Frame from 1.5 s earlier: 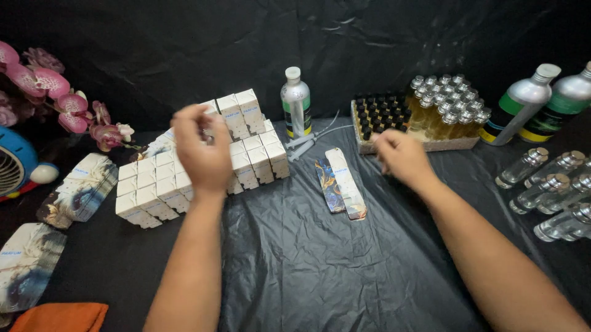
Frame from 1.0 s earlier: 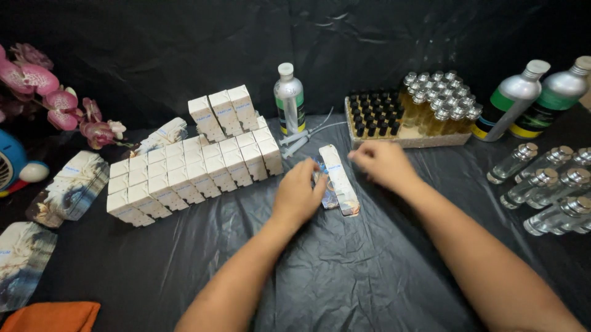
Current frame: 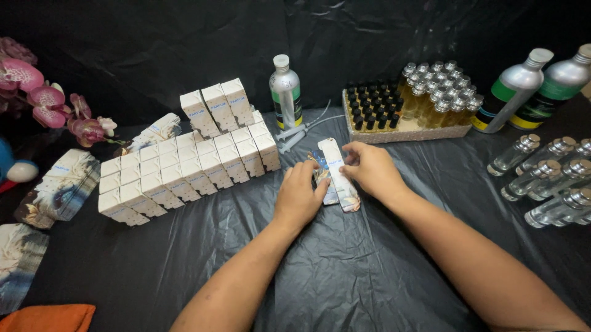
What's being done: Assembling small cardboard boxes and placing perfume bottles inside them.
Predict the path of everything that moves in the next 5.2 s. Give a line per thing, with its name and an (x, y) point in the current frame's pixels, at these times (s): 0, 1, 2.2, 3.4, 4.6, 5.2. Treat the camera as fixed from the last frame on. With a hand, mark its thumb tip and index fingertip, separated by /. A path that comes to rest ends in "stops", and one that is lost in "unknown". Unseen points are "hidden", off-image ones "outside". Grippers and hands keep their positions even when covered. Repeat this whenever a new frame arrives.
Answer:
white printed cardboard perfume box: (339, 175) (335, 161) (329, 147) (313, 159) (328, 171) (328, 156)
left hand: (328, 183)/(317, 168) (331, 172)/(317, 163) (329, 176)/(311, 147) (304, 170)/(316, 152) (321, 176)/(326, 154) (331, 173)/(322, 162)
right hand: (344, 170)/(344, 150) (329, 163)/(332, 141) (319, 163)/(329, 134) (341, 147)/(339, 133) (325, 167)/(337, 154) (324, 165)/(338, 123)

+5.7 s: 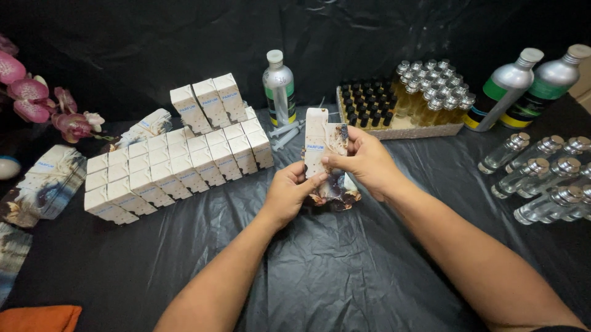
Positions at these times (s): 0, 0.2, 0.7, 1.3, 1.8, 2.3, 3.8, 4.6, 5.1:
left hand: (328, 174)/(323, 173) (328, 172)/(324, 171) (327, 173)/(323, 175) (326, 172)/(323, 173) (326, 173)/(320, 164) (346, 187)/(305, 137) (337, 188)/(303, 142) (343, 189)/(304, 142) (337, 186)/(304, 142)
right hand: (319, 161)/(323, 134) (320, 160)/(324, 133) (327, 150)/(332, 121) (324, 150)/(331, 120) (322, 148)/(330, 120) (319, 158)/(324, 128) (316, 170)/(321, 153) (321, 161)/(326, 152) (327, 149)/(330, 134)

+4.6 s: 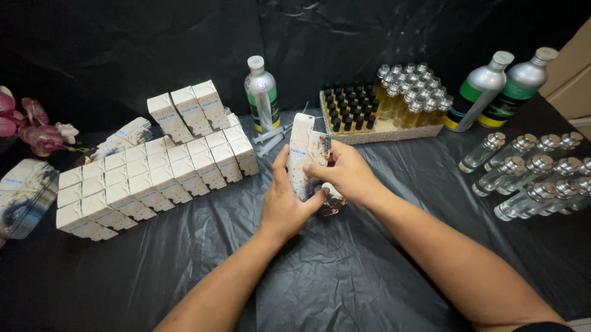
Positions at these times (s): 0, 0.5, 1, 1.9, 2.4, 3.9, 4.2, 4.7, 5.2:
white printed cardboard perfume box: (307, 159) (304, 160) (302, 160) (302, 158) (303, 157) (296, 153) (291, 156) (302, 172) (309, 179)
left hand: (327, 193)/(287, 148) (321, 191)/(286, 148) (319, 189)/(285, 146) (318, 190)/(286, 147) (321, 189)/(285, 146) (303, 168)/(280, 146) (297, 173)/(270, 150) (309, 177)/(287, 143) (311, 179)/(301, 156)
right hand: (304, 166)/(309, 157) (309, 154)/(312, 139) (307, 160)/(310, 148) (301, 169)/(310, 134) (300, 173)/(314, 128) (313, 139)/(313, 139) (307, 145)/(337, 116) (302, 165)/(296, 151) (310, 165)/(316, 129)

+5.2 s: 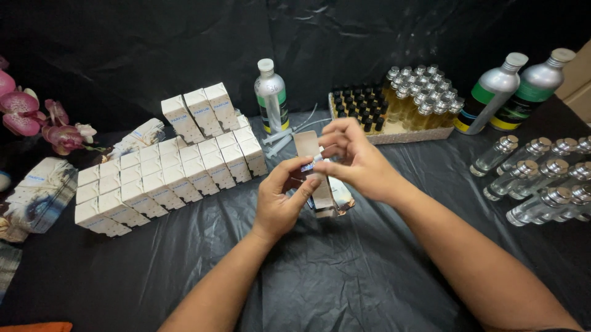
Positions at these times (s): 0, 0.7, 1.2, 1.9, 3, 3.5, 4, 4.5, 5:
white printed cardboard perfume box: (317, 180) (325, 194) (326, 194) (319, 194) (303, 168) (327, 167) (321, 171) stops
left hand: (319, 180)/(309, 157) (328, 188)/(321, 164) (328, 190)/(322, 166) (317, 182)/(301, 165) (289, 161)/(272, 139) (322, 191)/(316, 168) stops
right hand: (318, 166)/(324, 131) (319, 152)/(315, 146) (323, 152)/(319, 142) (321, 157)/(309, 150) (318, 185)/(306, 140) (334, 141)/(333, 120) (397, 108)/(387, 93) (397, 121)/(382, 102) (396, 120)/(379, 103)

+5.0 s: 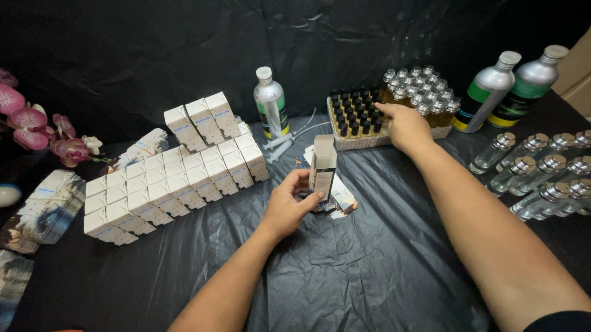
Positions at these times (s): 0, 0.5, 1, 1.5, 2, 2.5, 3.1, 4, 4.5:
white printed cardboard perfume box: (322, 173) (322, 174) (317, 170) (315, 174) (312, 181) (315, 183) (310, 177) (315, 185) (319, 188)
small amber perfume bottle with black cap: hidden (390, 117) (341, 124) (318, 154) (313, 166) (312, 166) hidden hidden hidden
left hand: (322, 193)/(316, 175) (321, 193)/(315, 174) (320, 189)/(311, 167) (318, 193)/(310, 169) (318, 189)/(307, 166) (321, 193)/(307, 164) (313, 185)/(293, 149) (318, 192)/(311, 160) (323, 196)/(315, 162)
right hand: (394, 121)/(377, 106) (393, 115)/(391, 111) (353, 108)/(347, 93) (320, 139)/(309, 131) (314, 164)/(308, 152) (311, 165)/(308, 150) (304, 172)/(299, 143) (314, 154)/(308, 139) (310, 161)/(310, 153)

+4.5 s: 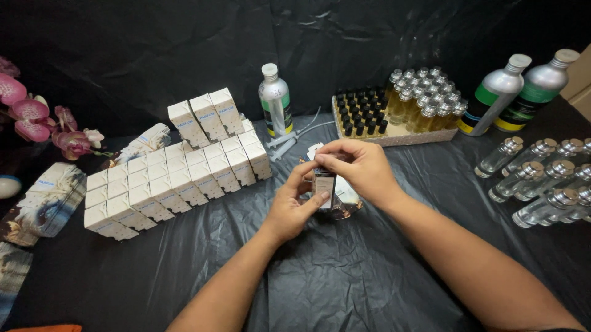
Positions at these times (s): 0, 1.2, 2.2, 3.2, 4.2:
white printed cardboard perfume box: (323, 186) (320, 185) (313, 166) (313, 169) (157, 131)
left hand: (327, 195)/(320, 161) (320, 190)/(308, 161) (303, 170)/(300, 157) (313, 178)/(307, 147) (159, 137)/(141, 113)
right hand: (315, 160)/(315, 151) (327, 153)/(313, 146) (326, 152)/(316, 143) (315, 177)/(315, 128) (335, 159)/(334, 158)

